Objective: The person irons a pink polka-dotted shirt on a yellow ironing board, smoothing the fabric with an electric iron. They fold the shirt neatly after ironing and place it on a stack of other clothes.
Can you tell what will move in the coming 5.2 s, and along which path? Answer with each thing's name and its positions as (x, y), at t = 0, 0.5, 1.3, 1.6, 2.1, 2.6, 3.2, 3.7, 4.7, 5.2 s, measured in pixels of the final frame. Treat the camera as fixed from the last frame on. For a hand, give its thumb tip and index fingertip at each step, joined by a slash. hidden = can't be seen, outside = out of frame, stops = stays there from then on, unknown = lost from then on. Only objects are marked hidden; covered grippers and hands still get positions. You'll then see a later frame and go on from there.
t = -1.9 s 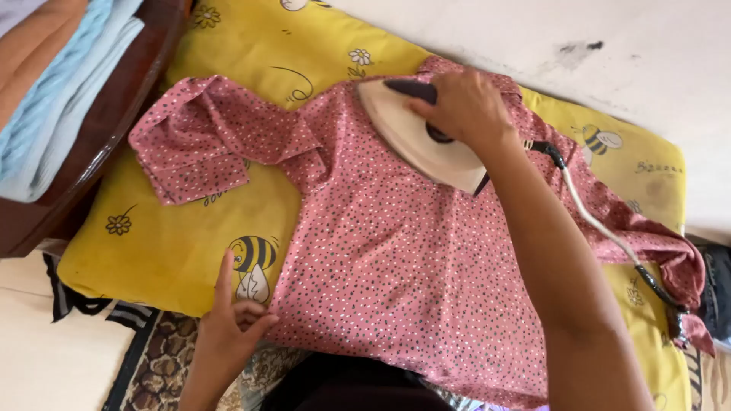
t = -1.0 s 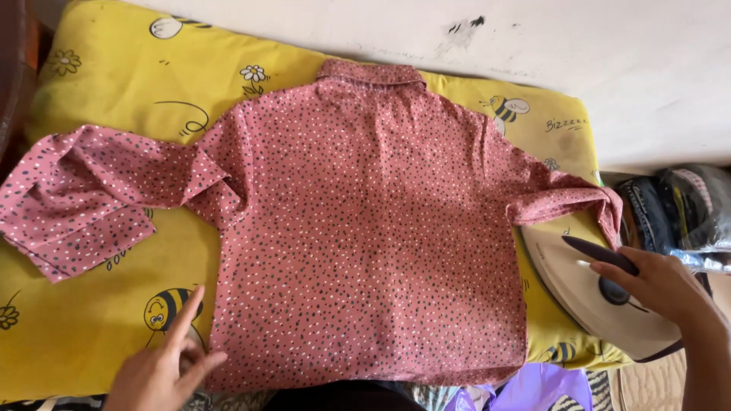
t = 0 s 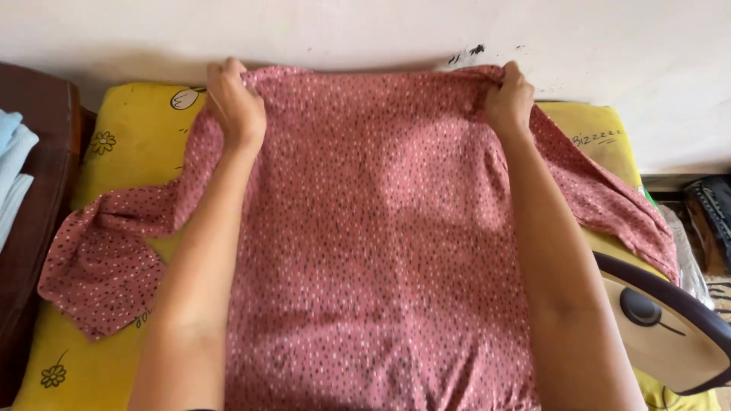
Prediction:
pink polka-dotted shirt: (379, 223) (370, 240) stops
cream and purple electric iron: (651, 320) (651, 320) (634, 327) (504, 296) (539, 367) (489, 201) (551, 380) (472, 407) (452, 376) (270, 201)
left hand: (228, 87)/(246, 80) (353, 200)/(362, 181) outside/(452, 394) outside/(465, 407) outside outside (330, 380)/(312, 325) (324, 394)/(304, 336) outside outside
right hand: (509, 92)/(498, 85) (427, 217)/(443, 181) (652, 330)/(677, 296) (520, 267)/(501, 234) (557, 358)/(544, 308) (517, 186)/(519, 174) (583, 405)/(562, 386) outside (455, 397)/(470, 379) (236, 181)/(220, 146)

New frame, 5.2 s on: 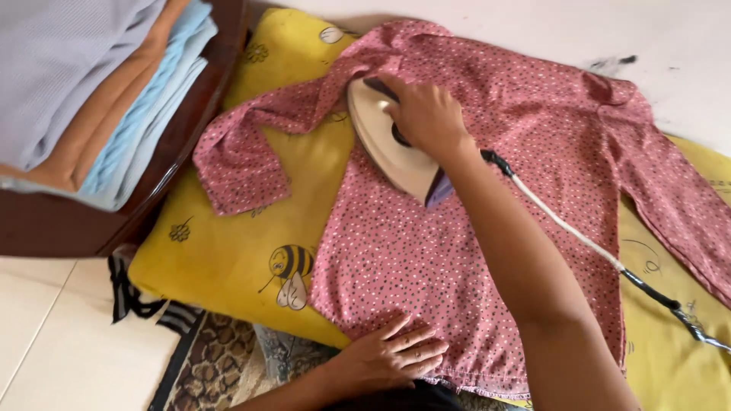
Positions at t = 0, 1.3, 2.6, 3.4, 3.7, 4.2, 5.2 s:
cream and purple electric iron: (397, 137) (435, 334) (489, 351) (544, 323) (504, 244) (540, 252) (591, 344)
left hand: (417, 377)/(440, 359) (312, 300)/(253, 244) (307, 293)/(278, 245) (462, 393)/(455, 393) (459, 391)/(492, 367) (453, 384)/(489, 373) (445, 406)/(480, 377)
right hand: (387, 107)/(383, 71) (447, 340)/(442, 306) (502, 384)/(489, 350) (555, 348)/(555, 309) (490, 227)/(514, 206) (526, 238)/(558, 230) (583, 350)/(617, 345)

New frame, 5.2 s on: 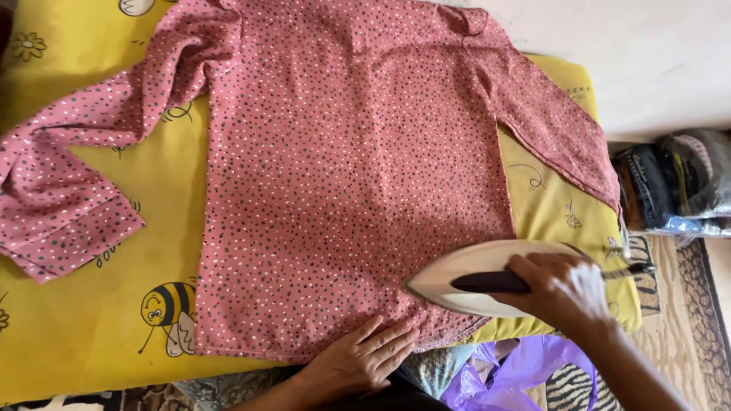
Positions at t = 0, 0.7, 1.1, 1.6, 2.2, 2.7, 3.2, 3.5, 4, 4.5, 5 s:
cream and purple electric iron: (497, 280) (487, 279) (398, 151) (365, 244) (296, 106) (480, 284) (446, 126) (507, 295) (475, 109) (473, 300) (388, 122)
left hand: (388, 381)/(412, 344) (393, 391)/(402, 356) (386, 364)/(404, 344) (385, 367)/(404, 346) (382, 362)/(405, 346) (385, 362)/(405, 346) (385, 360)/(400, 347) (389, 364)/(405, 347) (386, 363)/(400, 346) (391, 364)/(407, 346) (383, 365)/(404, 347)
right hand: (491, 287)/(517, 273) (482, 284)/(514, 276) (382, 122)/(413, 120) (363, 223)/(378, 221) (254, 78)/(295, 61) (478, 263)/(466, 225) (447, 70)/(439, 49) (512, 271)/(503, 228) (486, 63)/(471, 38) (473, 279)/(460, 239) (365, 79)/(346, 58)

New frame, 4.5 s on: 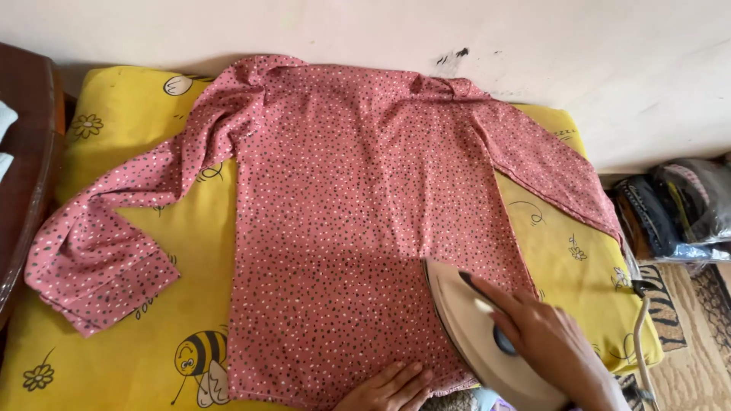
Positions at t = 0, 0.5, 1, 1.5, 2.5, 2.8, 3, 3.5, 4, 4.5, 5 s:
pink polka-dotted shirt: (368, 223) (368, 223) (368, 223) (368, 223) (377, 221) (378, 211) (381, 179) (386, 181) (387, 184) stops
cream and purple electric iron: (491, 337) (397, 172) (360, 261) (359, 265) (601, 278) stops
left hand: (415, 408)/(430, 388) (408, 409)/(427, 389) outside/(427, 394) outside/(422, 398) (247, 139)/(238, 138) (231, 105)/(228, 109) (227, 74)/(222, 72) (400, 307)/(390, 285) (396, 281)/(393, 282) (380, 314)/(384, 309) (404, 354)/(419, 330)
right hand: (491, 314)/(474, 276) (378, 138)/(361, 121) (335, 247)/(298, 241) (331, 254)/(301, 245) (471, 143)/(485, 156) (475, 122)/(476, 125) (489, 85)/(493, 85) (439, 278)/(448, 265) (425, 334)/(424, 325) (434, 330)/(431, 323) (439, 333)/(436, 325)

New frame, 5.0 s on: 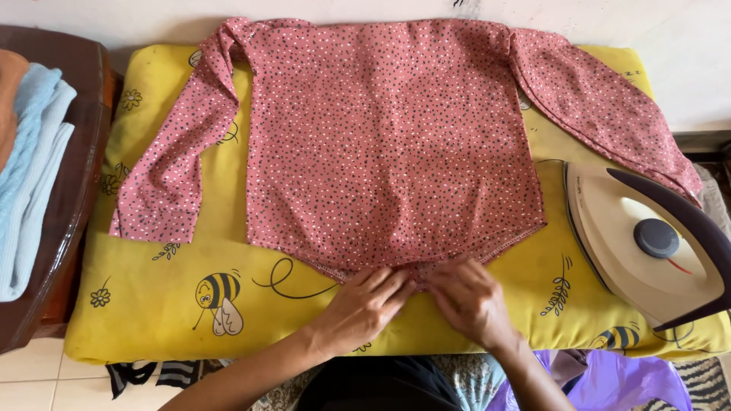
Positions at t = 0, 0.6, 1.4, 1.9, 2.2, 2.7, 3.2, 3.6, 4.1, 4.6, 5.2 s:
pink polka-dotted shirt: (388, 143) (371, 140) stops
cream and purple electric iron: (645, 243) (645, 243) (638, 240) (421, 137) (426, 202) (449, 167) (544, 198) (518, 245) (373, 198) (385, 241) (387, 267)
left hand: (395, 305)/(412, 283) (296, 240)/(275, 212) (437, 302)/(431, 247) (435, 315)/(423, 254) (404, 326)/(405, 297) (395, 312)/(405, 287) (445, 313)/(430, 254) (331, 244)/(315, 210) (252, 229)/(217, 189) (256, 241)/(205, 199) (242, 237)/(199, 205)
right hand: (429, 286)/(426, 278) (508, 227)/(501, 231) (643, 193)/(646, 173) (401, 91)/(425, 86) (391, 189)/(410, 173) (420, 159)/(449, 140) (519, 167)/(564, 159) (503, 244)/(523, 225) (336, 199)/(361, 179) (356, 227)/(378, 212) (346, 249)/(368, 229)

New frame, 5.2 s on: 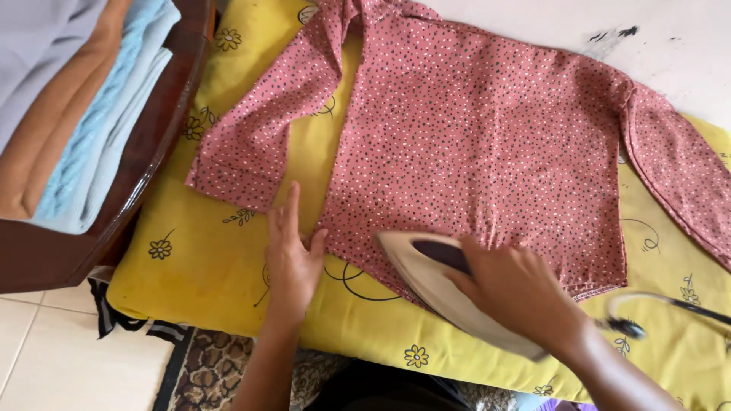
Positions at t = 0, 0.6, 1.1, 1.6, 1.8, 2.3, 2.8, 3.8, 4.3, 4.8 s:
pink polka-dotted shirt: (480, 154) (480, 154) (480, 154) (480, 154) (480, 154) (480, 154) (480, 154) (476, 180) (447, 224) (417, 270)
cream and purple electric iron: (457, 291) (339, 235) (497, 254) (502, 288) (545, 291) (636, 177) (607, 281) (722, 340) outside outside
left hand: (324, 226)/(294, 184) (246, 234)/(218, 225) (252, 238)/(228, 230) (299, 241)/(283, 233) (453, 310)/(468, 293) (505, 355)/(510, 295) (494, 345)/(500, 309) (463, 306)/(477, 310) unknown
right hand: (446, 271)/(467, 255) (315, 205)/(334, 195) (501, 242)/(518, 209) (504, 303)/(505, 279) (541, 283)/(554, 266) (649, 157)/(663, 153) (617, 262)/(620, 263) outside outside (670, 145)/(670, 125)

